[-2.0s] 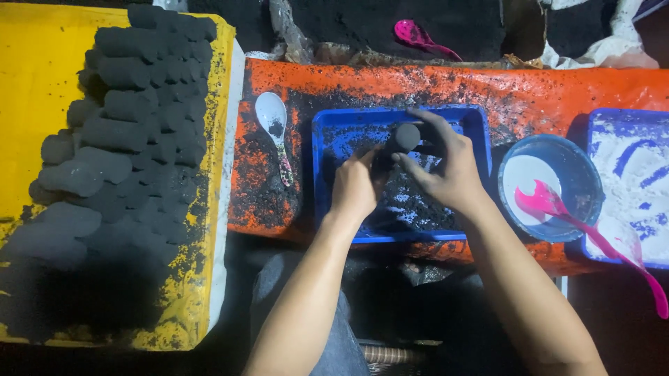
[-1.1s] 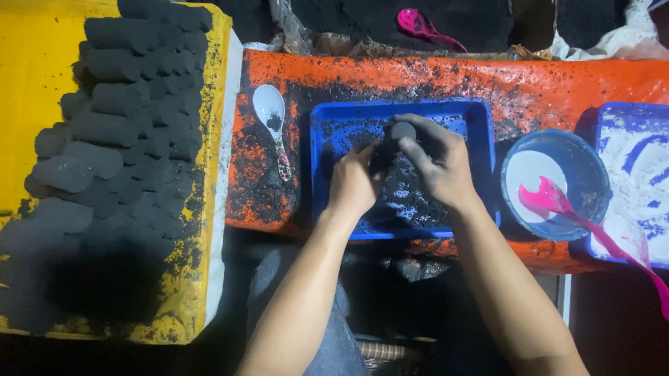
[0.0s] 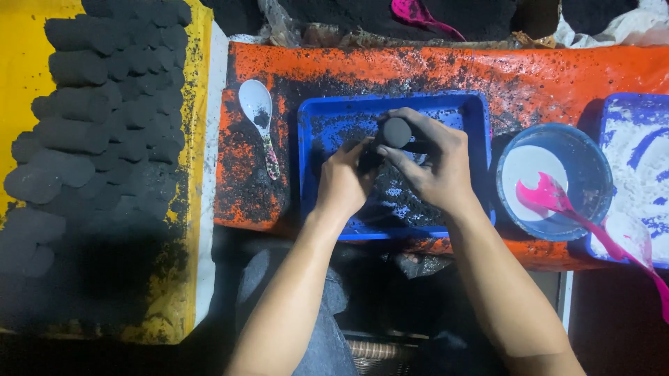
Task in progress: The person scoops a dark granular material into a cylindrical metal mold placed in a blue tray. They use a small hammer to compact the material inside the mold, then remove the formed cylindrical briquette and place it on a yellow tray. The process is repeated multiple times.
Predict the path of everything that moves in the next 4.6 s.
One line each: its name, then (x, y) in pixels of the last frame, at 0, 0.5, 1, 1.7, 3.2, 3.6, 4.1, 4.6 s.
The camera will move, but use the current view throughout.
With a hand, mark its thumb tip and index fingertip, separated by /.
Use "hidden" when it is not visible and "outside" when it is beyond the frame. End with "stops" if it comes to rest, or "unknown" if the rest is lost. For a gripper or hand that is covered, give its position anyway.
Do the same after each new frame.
dark cylindrical tamping rod: (395, 133) (385, 133) (384, 129) (381, 132) (378, 134) (381, 145) (412, 95) (422, 96)
left hand: (373, 168)/(375, 139) (367, 171)/(370, 144) (364, 169)/(367, 142) (361, 178)/(367, 147) (365, 168)/(373, 152) (350, 180)/(351, 171) (457, 78)/(411, 98) (476, 82)/(417, 104)
right hand: (382, 148)/(389, 109) (377, 146)/(382, 112) (390, 126)/(372, 121) (389, 120)/(364, 132) (374, 114)/(369, 152) (369, 171)/(371, 157) (374, 170)/(377, 161) (371, 169)/(371, 152)

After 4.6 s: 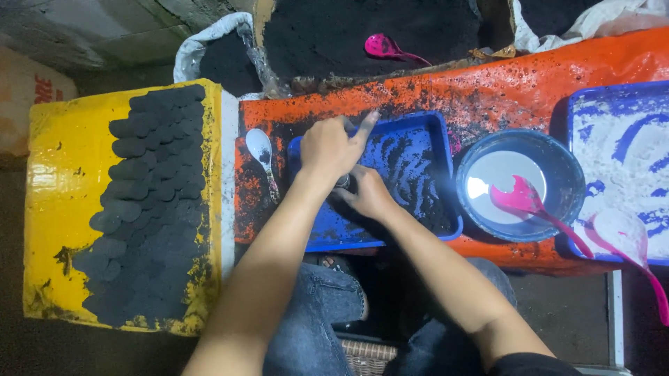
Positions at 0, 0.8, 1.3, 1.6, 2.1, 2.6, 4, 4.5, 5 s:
dark cylindrical tamping rod: (348, 131) (346, 127) (348, 129) (338, 128) (333, 165) (326, 169) (334, 128) stops
left hand: (379, 117)/(354, 135) (369, 117)/(347, 134) (372, 121)/(349, 138) (355, 111)/(349, 138) (340, 172)/(322, 162) (337, 177)/(313, 167) (356, 116)/(340, 134) (348, 117)/(331, 135) (348, 121)/(334, 132)
right hand: (337, 189)/(337, 175) (333, 187)/(327, 173) (329, 185)/(327, 178) (329, 183)/(328, 181) (325, 182)/(333, 184) stops

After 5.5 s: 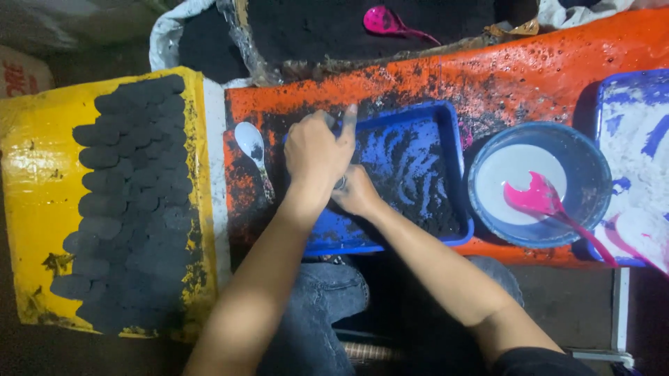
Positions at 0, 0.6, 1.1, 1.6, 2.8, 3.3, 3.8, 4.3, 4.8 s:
dark cylindrical tamping rod: (332, 125) (326, 122) (329, 175) (314, 185) (340, 108) (349, 112) (355, 113) (352, 121) (338, 124)
metal tube mold: (340, 184) (337, 183) (338, 181) (337, 188) (351, 168) (350, 169) hidden hidden hidden
left hand: (353, 122)/(334, 131) (341, 109)/(328, 125) (318, 99)/(329, 115) (294, 200)/(301, 187) (365, 85)/(341, 138) (372, 108)/(348, 108) (380, 110)/(353, 114) (380, 116)/(347, 126) (351, 115)/(349, 126)
right hand: (326, 186)/(333, 187) (324, 184)/(332, 186) (324, 183)/(334, 187) (324, 197)/(326, 182) (334, 174)/(325, 174) (339, 173)/(332, 169) (332, 170)/(328, 164) (331, 168)/(329, 160) (334, 164)/(334, 153)

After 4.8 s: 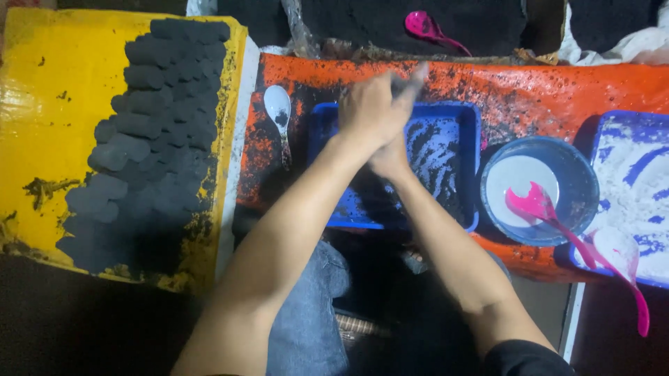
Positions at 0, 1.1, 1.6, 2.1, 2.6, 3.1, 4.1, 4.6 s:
dark cylindrical tamping rod: (398, 88) (477, 100) stops
left hand: (427, 74)/(403, 94) (367, 162)/(355, 136) (367, 157)/(360, 138) (372, 140)/(358, 135) (379, 138)/(362, 146) (370, 135)/(363, 153) (374, 153)/(355, 143) (365, 153)/(350, 145)
right hand: (363, 137)/(368, 126) (447, 98)/(459, 95) (438, 95)/(477, 79) (481, 118)/(483, 112) (376, 162)/(382, 123) (377, 157)/(379, 134) (373, 152)/(370, 134) (366, 153)/(363, 133)

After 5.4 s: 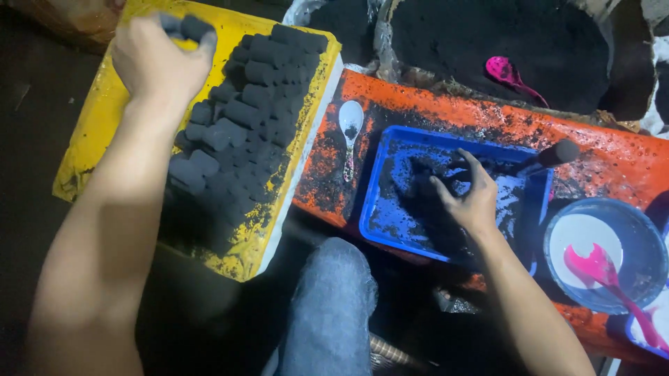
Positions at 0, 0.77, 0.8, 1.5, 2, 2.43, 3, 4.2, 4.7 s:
dark cylindrical tamping rod: (554, 156) (554, 156) (554, 156) (554, 156) (554, 156) (554, 156) (561, 154) (472, 156) (422, 154)
metal tube mold: (526, 168) (526, 168) (526, 168) (526, 168) (526, 168) (526, 168) (535, 172) (445, 175) (414, 186)
dark cylindrical briquette: (188, 28) (227, 69) (229, 69) hidden hidden hidden hidden hidden hidden
left hand: (210, 33)/(183, 26) (236, 77)/(217, 77) (236, 77)/(217, 78) (238, 79)/(227, 76) (240, 80)/(231, 74) (242, 74)/(223, 64) (348, 69)/(332, 89) (496, 176)/(485, 150) (444, 164)/(427, 154)
right hand: (434, 179)/(460, 149) (449, 168)/(472, 144) (450, 168)/(473, 144) (453, 167)/(474, 145) (454, 167)/(472, 146) (455, 167)/(474, 147) (541, 166)/(538, 177) (481, 173)/(482, 161) (426, 197)/(433, 180)

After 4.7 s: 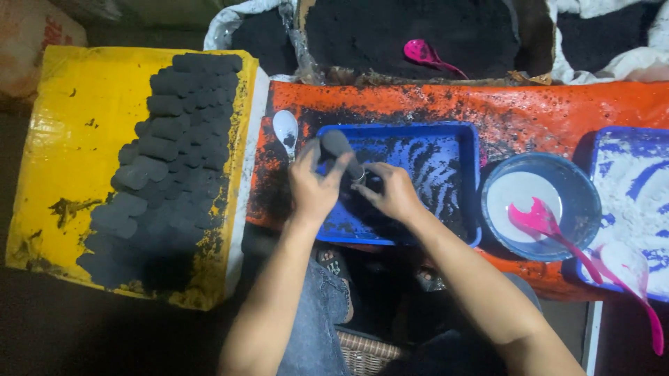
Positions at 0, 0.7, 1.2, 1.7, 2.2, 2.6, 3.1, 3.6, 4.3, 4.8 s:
dark cylindrical tamping rod: (339, 148) (342, 127) (337, 136) stops
metal tube mold: (359, 179) (375, 167) (415, 142) (416, 144) (365, 175) (343, 165) (368, 170) (373, 169) (375, 168) (365, 162)
left hand: (355, 154)/(338, 147) (347, 115)/(341, 118) (351, 118)/(338, 113) (354, 120)/(327, 107) (374, 189)/(364, 176) (360, 175)/(342, 177) (374, 179)/(358, 162) (377, 181)/(364, 164) (375, 183)/(363, 165) (368, 174)/(352, 159)
right hand: (360, 188)/(364, 170) (369, 173)/(375, 157) (410, 151)/(420, 143) (414, 151)/(425, 141) (379, 181)/(385, 167) (371, 197)/(362, 185) (419, 186)/(417, 162) (416, 213)/(424, 186) (380, 212)/(383, 196) (385, 226)/(393, 233)

